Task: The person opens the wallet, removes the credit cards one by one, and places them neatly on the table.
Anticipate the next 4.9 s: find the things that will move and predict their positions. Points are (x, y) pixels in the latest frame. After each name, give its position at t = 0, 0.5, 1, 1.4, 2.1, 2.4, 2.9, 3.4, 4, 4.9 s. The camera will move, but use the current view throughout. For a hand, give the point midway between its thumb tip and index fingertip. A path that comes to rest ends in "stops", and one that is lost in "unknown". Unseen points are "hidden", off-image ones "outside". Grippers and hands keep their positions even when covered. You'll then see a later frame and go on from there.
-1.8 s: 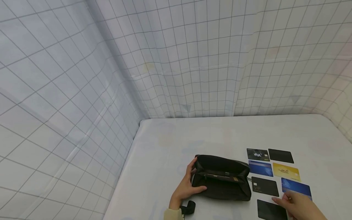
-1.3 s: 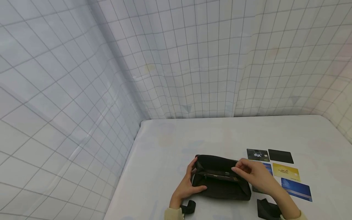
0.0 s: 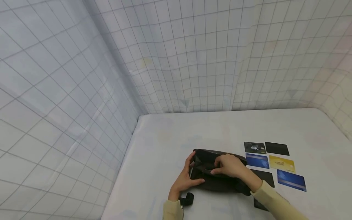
right hand: (207, 170) (208, 171) (209, 170) (209, 169) (211, 170) (212, 170) (215, 168) (218, 167) (215, 167) (215, 162)

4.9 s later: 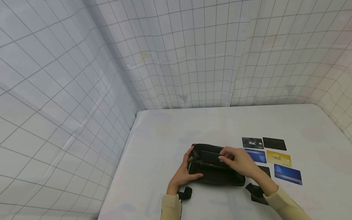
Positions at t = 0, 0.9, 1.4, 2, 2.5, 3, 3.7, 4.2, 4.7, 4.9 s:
black credit card with chip: (213, 159) (217, 158) (219, 156) (225, 153) (235, 151) (246, 149) (262, 153) (271, 161) (280, 171) (282, 176)
right hand: (213, 158) (218, 156) (221, 154) (228, 151) (240, 149) (251, 149) (268, 153) (276, 159) (282, 168) (284, 172)

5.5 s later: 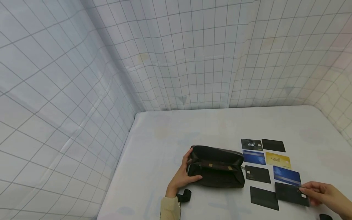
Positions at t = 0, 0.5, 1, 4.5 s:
right hand: (291, 189) (295, 193) (297, 195) (284, 167)

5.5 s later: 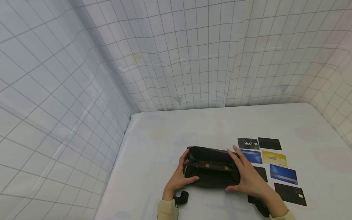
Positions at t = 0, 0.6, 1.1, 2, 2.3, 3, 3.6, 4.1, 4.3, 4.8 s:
brown zip wallet with black interior: (212, 167) (212, 163) (213, 159) (213, 158) (213, 158) (213, 159) (213, 160) (211, 162) (210, 164) (211, 166)
left hand: (188, 163) (186, 159) (185, 158) (184, 158) (183, 158) (183, 160) (184, 158) (182, 159) stops
right hand: (221, 169) (220, 166) (221, 162) (221, 160) (221, 160) (225, 163) stops

